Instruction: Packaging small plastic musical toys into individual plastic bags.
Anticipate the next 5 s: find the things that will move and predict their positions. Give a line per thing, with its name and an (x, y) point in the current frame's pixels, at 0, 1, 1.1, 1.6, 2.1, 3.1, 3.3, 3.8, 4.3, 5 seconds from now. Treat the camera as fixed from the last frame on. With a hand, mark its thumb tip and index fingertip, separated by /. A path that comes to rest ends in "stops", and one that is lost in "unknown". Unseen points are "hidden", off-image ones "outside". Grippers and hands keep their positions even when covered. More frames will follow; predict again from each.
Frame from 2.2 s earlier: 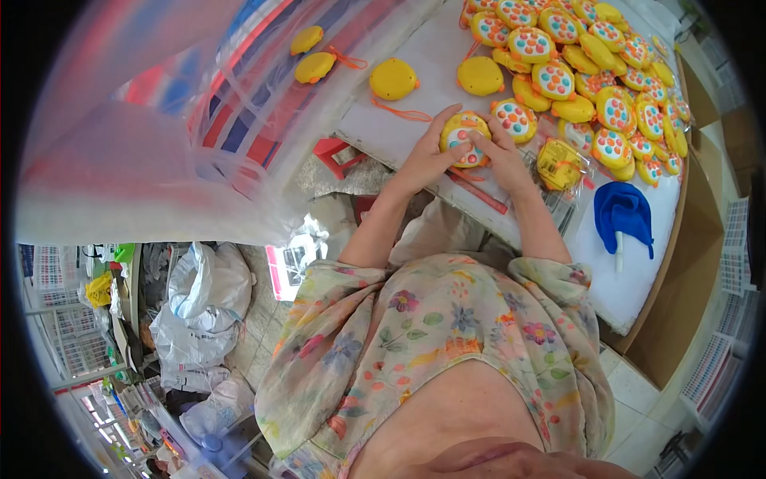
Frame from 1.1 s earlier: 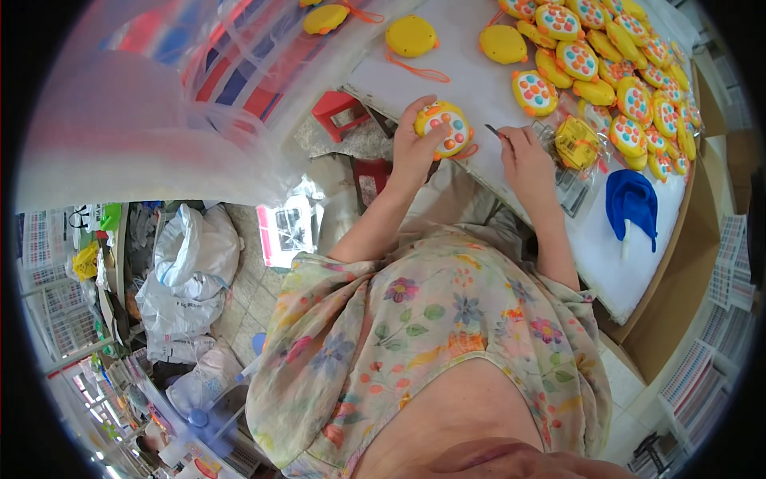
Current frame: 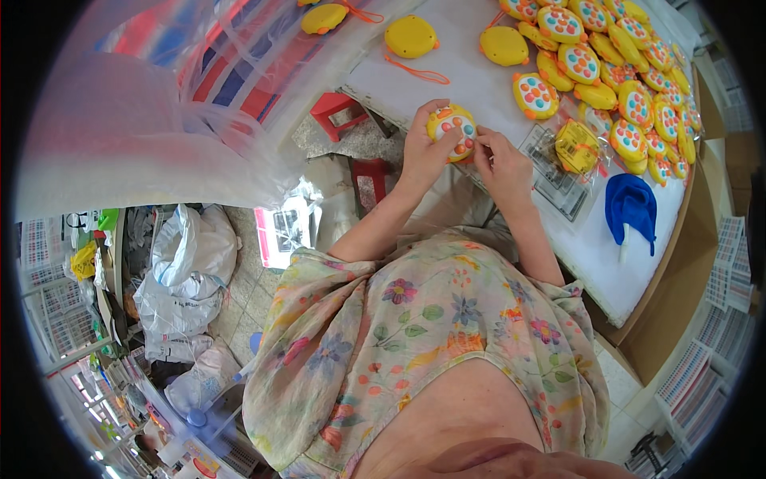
yellow duck pop toy: (451, 132) (451, 132) (451, 132) (453, 132) (471, 131) hidden hidden hidden hidden hidden
yellow duck pop toy: (410, 37) (410, 37) (410, 37) (410, 37) (410, 37) (470, 107) (475, 107) (475, 110) outside hidden
yellow duck pop toy: (323, 18) (323, 18) (323, 18) (323, 18) (323, 18) (323, 18) (323, 18) (323, 18) (323, 18) (451, 80)
red utility knife: (481, 144) (480, 145) (480, 145) (514, 126) hidden hidden hidden hidden (516, 136) hidden
left hand: (456, 132)/(447, 105) (457, 132)/(446, 105) (456, 132)/(445, 105) (458, 131)/(444, 104) (475, 149)/(463, 92) (460, 100)/(459, 80) (476, 113)/(471, 77) (480, 117)/(467, 79) (431, 77)/(411, 45) (425, 77)/(428, 71)
right hand: (479, 145)/(484, 142) (477, 145)/(484, 142) (478, 145)/(484, 141) (502, 126)/(506, 113) (487, 113)/(479, 110) (486, 105)/(480, 96) (500, 98)/(485, 90) (489, 104)/(481, 93) (570, 89)/(559, 65) (478, 114)/(469, 89)

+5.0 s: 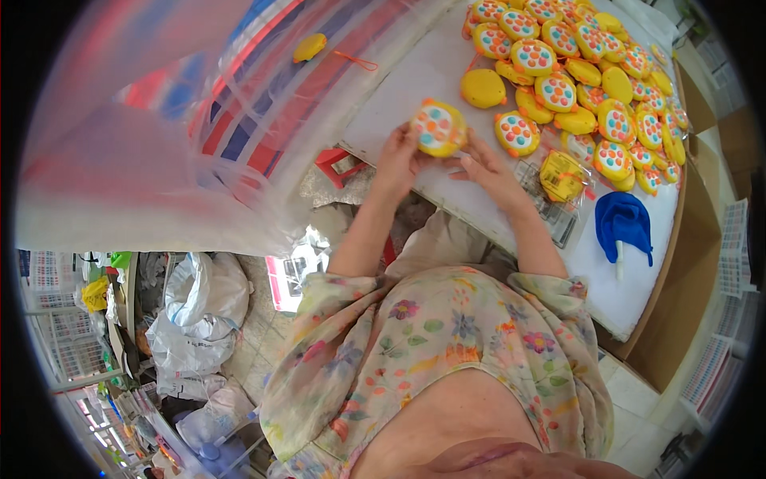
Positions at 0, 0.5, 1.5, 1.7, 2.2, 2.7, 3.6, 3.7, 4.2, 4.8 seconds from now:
yellow duck pop toy: (438, 128) (447, 152) (446, 166) (448, 165) (455, 166) (454, 173) hidden hidden hidden hidden
yellow duck pop toy: (309, 48) (309, 48) (309, 48) (309, 48) (309, 48) (315, 47) (458, 149) (464, 152) (465, 160) (463, 160)
left hand: (415, 127)/(418, 120) (446, 157)/(432, 128) (441, 155)/(439, 137) (438, 153)/(437, 135) (446, 151)/(445, 129) (319, 51)/(304, 36) (450, 146)/(442, 121) (458, 150)/(449, 123) (474, 181)/(453, 129) (466, 179)/(447, 125)
right hand: (465, 159)/(455, 135) (471, 151)/(462, 136) (467, 162)/(453, 135) (452, 190)/(453, 130) (461, 160)/(455, 145) (457, 167)/(453, 154) (488, 139)/(469, 127) (483, 141)/(468, 129) (467, 156)/(462, 141) (489, 142)/(463, 129)

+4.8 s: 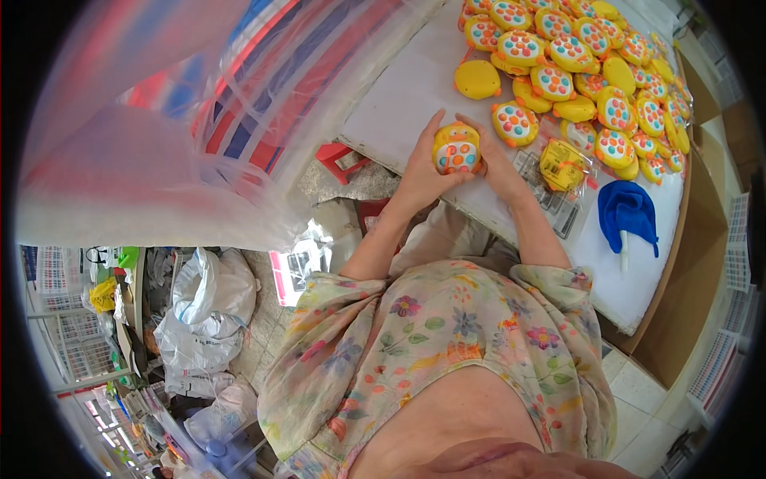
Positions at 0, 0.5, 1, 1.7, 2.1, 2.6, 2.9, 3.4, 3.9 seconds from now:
left hand: (464, 169)/(443, 115) (455, 152)/(446, 119) (448, 149)/(440, 119) (452, 150)/(446, 119) (471, 175)/(446, 121) (469, 173)/(452, 122) (447, 143)/(444, 123) (461, 155)/(449, 119) (425, 134)/(438, 118)
right hand: (486, 131)/(460, 119) (486, 132)/(461, 117) (453, 168)/(457, 114) (466, 143)/(456, 123) (472, 136)/(458, 127) (487, 128)/(459, 121) (474, 140)/(453, 121) (490, 127)/(463, 113) (460, 151)/(458, 112)

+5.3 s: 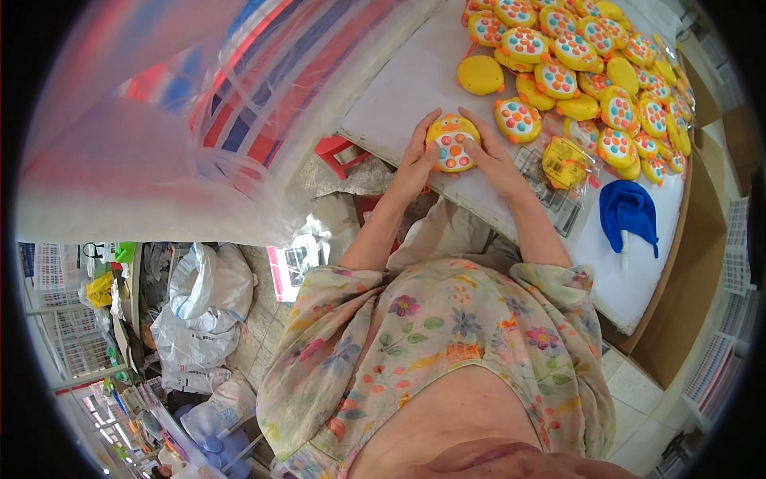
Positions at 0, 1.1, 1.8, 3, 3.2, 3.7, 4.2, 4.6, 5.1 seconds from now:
yellow duck pop toy: (452, 143) (456, 143) (455, 141) (440, 154) (460, 129) (453, 159) (469, 165) stops
left hand: (442, 141)/(437, 112) (463, 158)/(445, 113) (465, 157)/(445, 114) (393, 131)/(389, 116) (392, 136)/(386, 122) (443, 149)/(444, 129) (462, 161)/(460, 131) (476, 195)/(469, 138) (474, 177)/(465, 134)
right hand: (465, 141)/(459, 111) (474, 133)/(460, 118) (465, 144)/(460, 115) (435, 166)/(431, 131) (433, 154)/(438, 113) (443, 178)/(464, 124) (478, 159)/(479, 136) (495, 153)/(479, 137) (500, 153)/(480, 135)

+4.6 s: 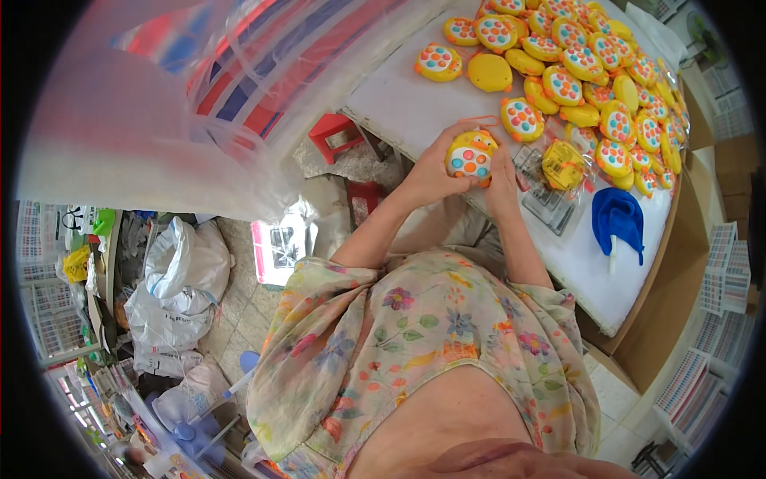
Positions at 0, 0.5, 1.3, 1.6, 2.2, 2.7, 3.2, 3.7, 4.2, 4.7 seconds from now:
red utility knife: (519, 178) (519, 178) (519, 178) (519, 178) (519, 178) (519, 178) (519, 178) (519, 178) (482, 138) (422, 95)
large striped plastic-lined bag: (201, 95) (201, 95) (201, 95) (201, 95) (200, 63) (221, 21) outside outside stops
left hand: (478, 186)/(475, 130) (478, 169)/(472, 126) (461, 148)/(463, 128) (443, 158)/(438, 128) (214, 168)/(165, 195) (243, 129)/(217, 126) (278, 24)/(245, 13) (468, 126)/(475, 110) (477, 159)/(473, 148) (449, 109)/(462, 104)
right hand: (499, 147)/(484, 130) (505, 148)/(484, 129) (481, 157)/(480, 124) (473, 150)/(480, 121) (452, 175)/(449, 164) (449, 179)/(445, 169) (446, 180)/(442, 171) (477, 193)/(473, 183) (567, 193)/(580, 174) (561, 184)/(577, 165)

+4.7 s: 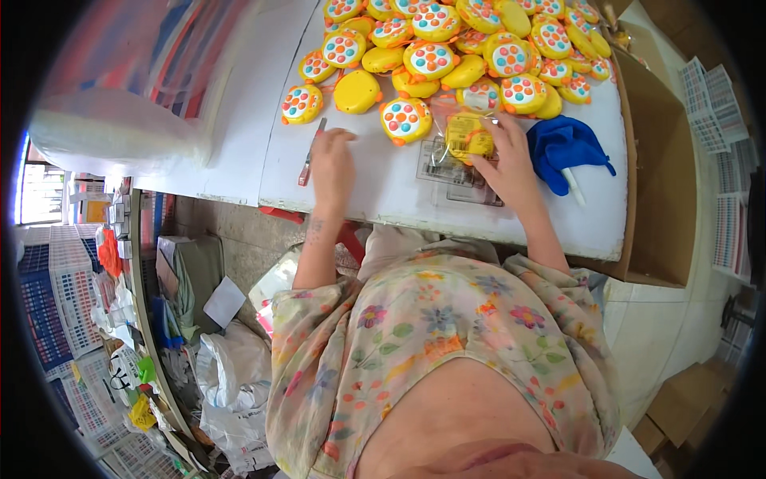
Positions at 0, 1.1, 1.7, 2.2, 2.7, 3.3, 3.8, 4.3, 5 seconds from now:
blue cloth: (564, 147) (564, 147) (568, 150) (589, 178) (591, 179) (584, 183) stops
yellow toy in clear bag: (469, 138) (464, 150) stops
small white tube: hidden (454, 110) (586, 177) hidden hidden hidden hidden hidden hidden
left hand: (341, 149)/(349, 137) (420, 171)/(424, 155) (541, 159)/(551, 138) (579, 210)/(590, 193) (551, 187)/(565, 172) (409, 173)/(398, 147) (415, 163)/(412, 148) (421, 159)/(408, 145) (430, 153)/(429, 139)
right hand: (480, 152)/(485, 125) (466, 113)/(459, 102) (594, 182)/(594, 172) (589, 181)/(591, 171) (571, 196)/(586, 176) (465, 181)/(488, 137) (468, 184)/(489, 142) (470, 181)/(490, 139) (466, 186)/(487, 139)

